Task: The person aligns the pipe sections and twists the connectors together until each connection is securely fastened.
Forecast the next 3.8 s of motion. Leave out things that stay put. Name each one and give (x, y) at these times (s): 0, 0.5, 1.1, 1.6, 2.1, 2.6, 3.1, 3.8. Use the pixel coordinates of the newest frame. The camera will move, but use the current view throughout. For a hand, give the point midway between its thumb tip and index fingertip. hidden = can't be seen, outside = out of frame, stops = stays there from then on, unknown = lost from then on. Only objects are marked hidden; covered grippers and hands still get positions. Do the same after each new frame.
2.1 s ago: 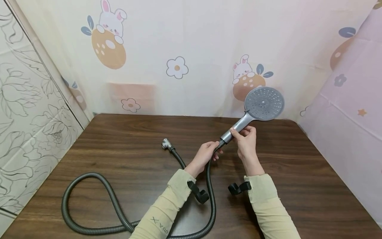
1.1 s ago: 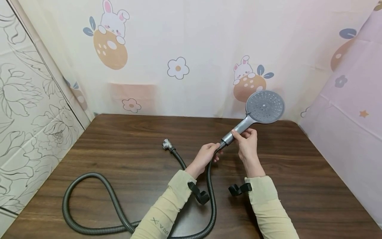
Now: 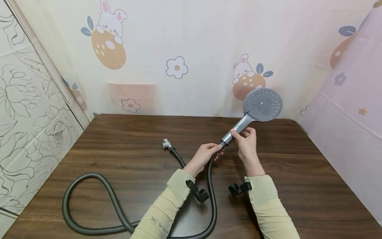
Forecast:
silver shower head: (254, 114) (250, 115) (249, 119) (244, 123) (241, 126) (236, 130) (235, 132) (234, 134)
left hand: (228, 148) (228, 150) (229, 151) (229, 154) (230, 157) (230, 159) (230, 160) (231, 163)
right hand: (243, 129) (241, 130) (243, 133) (242, 135) (241, 137) (238, 140) (237, 142) (239, 145)

